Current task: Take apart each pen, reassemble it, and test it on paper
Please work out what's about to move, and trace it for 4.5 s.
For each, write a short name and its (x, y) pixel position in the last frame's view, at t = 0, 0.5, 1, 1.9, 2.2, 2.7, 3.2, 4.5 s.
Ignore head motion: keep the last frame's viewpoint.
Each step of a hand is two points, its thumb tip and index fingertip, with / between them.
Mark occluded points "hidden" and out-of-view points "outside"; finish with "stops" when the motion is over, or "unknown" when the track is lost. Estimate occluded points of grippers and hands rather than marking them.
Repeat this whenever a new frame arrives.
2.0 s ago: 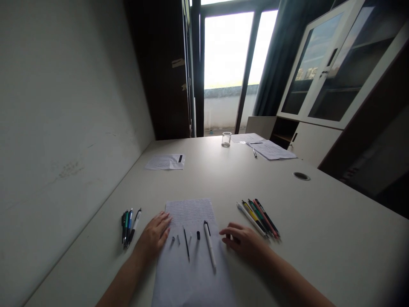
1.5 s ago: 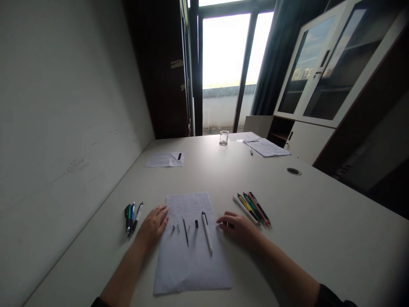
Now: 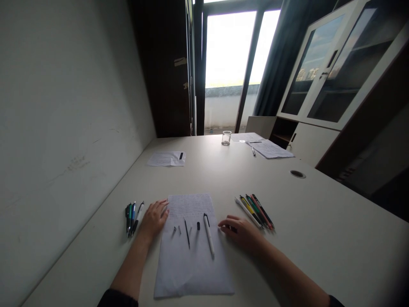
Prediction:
white pen barrel with black clip: (208, 234) (208, 234) (208, 229) (211, 224) (208, 219) (200, 228) (195, 222) (190, 217)
black rubber pen grip: (198, 225) (198, 225) (198, 225) (198, 225) (198, 225) (198, 225) (198, 225) (201, 216)
left hand: (167, 210)/(170, 204) (167, 212)/(170, 207) (168, 213)/(171, 207) (168, 214)/(172, 207) (168, 211)/(172, 203) (189, 231)/(193, 219) (185, 225)/(190, 221) (180, 220)/(188, 217)
right hand: (222, 227)/(219, 228) (221, 229)/(217, 228) (212, 250)/(209, 251) (217, 239)/(209, 218) (217, 234)/(215, 221) (213, 237)/(212, 238) (204, 227)/(202, 223) (210, 218)/(208, 216)

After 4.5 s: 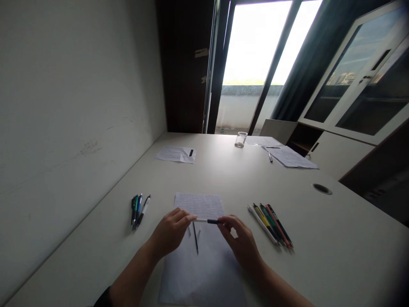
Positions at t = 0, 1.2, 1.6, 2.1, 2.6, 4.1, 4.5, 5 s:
white pen barrel with black clip: (199, 220) (196, 223) (188, 214) stops
black rubber pen grip: (213, 222) (207, 224) (198, 214) stops
small white pen ring: (199, 232) (199, 232) (201, 226) (203, 220) (205, 214) stops
right hand: (223, 226)/(220, 223) (214, 229)/(212, 221) (199, 232)/(198, 226) (205, 226)/(202, 228) (209, 218)/(208, 219) (212, 212)/(214, 212) (209, 215)/(211, 216) (207, 217)/(206, 215)

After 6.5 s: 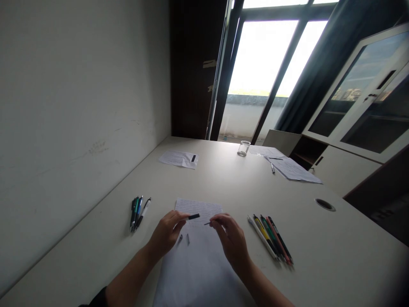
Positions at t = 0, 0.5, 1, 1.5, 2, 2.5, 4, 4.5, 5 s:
black rubber pen grip: (194, 217) (194, 218) (196, 219) (197, 223) (197, 224) (197, 225) (188, 212) (189, 214) (190, 216)
thin ink refill: (212, 223) (216, 214) (210, 218) (208, 221) (207, 224) (206, 226) (195, 209) (197, 212) (198, 215)
small pen spring: (188, 238) (188, 238) (188, 238) (188, 238) (188, 238) (188, 238) (189, 237) (203, 215) (202, 214)
left hand: (184, 222)/(191, 218) (184, 222)/(191, 219) (185, 224)/(193, 221) (187, 226)/(195, 224) (186, 227)/(194, 226) (185, 226)/(193, 225) (178, 218)/(185, 213) (178, 219)/(187, 215) (180, 220)/(188, 217)
right hand: (215, 223)/(213, 221) (224, 215)/(223, 214) (214, 221)/(215, 213) (214, 222)/(216, 214) (214, 225)/(215, 214) (211, 227)/(214, 215) (191, 240)/(188, 237) (206, 216)/(206, 215) (208, 214)/(209, 213)

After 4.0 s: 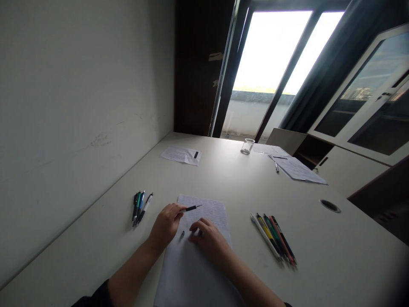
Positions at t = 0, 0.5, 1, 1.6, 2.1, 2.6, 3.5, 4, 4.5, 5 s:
black rubber pen grip: (190, 208) (192, 211) (193, 212) (195, 213) (196, 215) (196, 214) (191, 208) (191, 209) (193, 211) (195, 213)
small pen spring: (191, 234) (207, 212) (206, 211) (204, 212) (203, 215) (203, 213) (198, 206) (199, 208) hidden hidden
metal pen tip cone: (183, 234) (183, 234) (183, 234) (183, 234) (183, 234) (183, 234) (183, 235) (193, 223) (203, 210) (203, 213)
left hand: (180, 214)/(188, 210) (181, 215)/(190, 211) (182, 216)/(191, 213) (183, 217)/(192, 215) (185, 218)/(193, 216) (184, 218)/(193, 215) (179, 213)/(187, 208) (180, 214)/(189, 210) (182, 216)/(191, 213) (183, 217)/(192, 214)
right hand: (194, 236)/(190, 233) (209, 213)/(210, 212) (212, 212)/(212, 210) (209, 213)/(209, 211) (206, 216)/(206, 215) (207, 215)/(205, 215) (188, 240)/(179, 234) (196, 225)/(192, 226) (206, 213)/(204, 212) (205, 214)/(203, 213)

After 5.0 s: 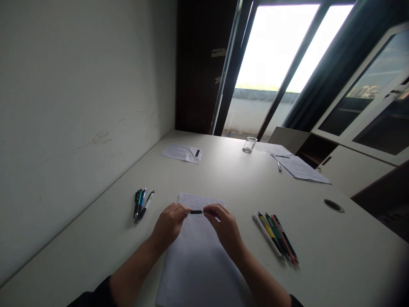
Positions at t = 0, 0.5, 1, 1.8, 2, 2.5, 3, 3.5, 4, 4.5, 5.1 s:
white pen barrel with black clip: (188, 211) (189, 213) (189, 213) (189, 214) (189, 214) (189, 214) (189, 213) (189, 214) (192, 216) (199, 228) (212, 252)
black rubber pen grip: (196, 211) (197, 213) (197, 214) (197, 215) (197, 214) (197, 215) (197, 214) (197, 214) (199, 217) (207, 232) (223, 276)
metal pen tip cone: (204, 211) (204, 213) (203, 214) (205, 215) (205, 214) (205, 215) (205, 214) (205, 215) (207, 219) (215, 245) (232, 291)
left hand: (184, 215)/(193, 213) (186, 215)/(194, 213) (187, 215)/(195, 214) (186, 216)/(194, 214) (185, 216)/(193, 213) (185, 216)/(194, 214) (185, 216)/(194, 214) (185, 216)/(194, 214) (189, 217)/(196, 217) (197, 230)/(205, 230) (204, 236)/(201, 219)
right hand: (206, 213)/(205, 211) (206, 214)/(204, 214) (205, 216)/(203, 216) (207, 215)/(205, 221) (207, 215)/(205, 213) (205, 217)/(204, 212) (205, 217)/(204, 213) (205, 217)/(204, 214) (207, 217)/(207, 228) (213, 233)/(212, 243) (211, 252)/(208, 245)

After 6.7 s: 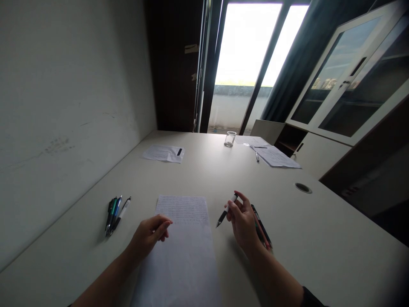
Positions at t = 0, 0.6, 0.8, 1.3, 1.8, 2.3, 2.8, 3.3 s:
white pen barrel with black clip: (229, 206) (225, 208) (232, 214) (229, 214) stops
black rubber pen grip: (222, 217) (214, 204) (218, 211) (216, 217) stops
metal pen tip cone: (217, 225) (208, 201) (211, 210) (210, 218) stops
left hand: (168, 225)/(171, 227) (201, 243)/(208, 239) (200, 242)/(209, 235) stops
right hand: (230, 201)/(235, 193) (226, 205)/(217, 203) (219, 208)/(215, 212) (211, 211)/(215, 220) stops

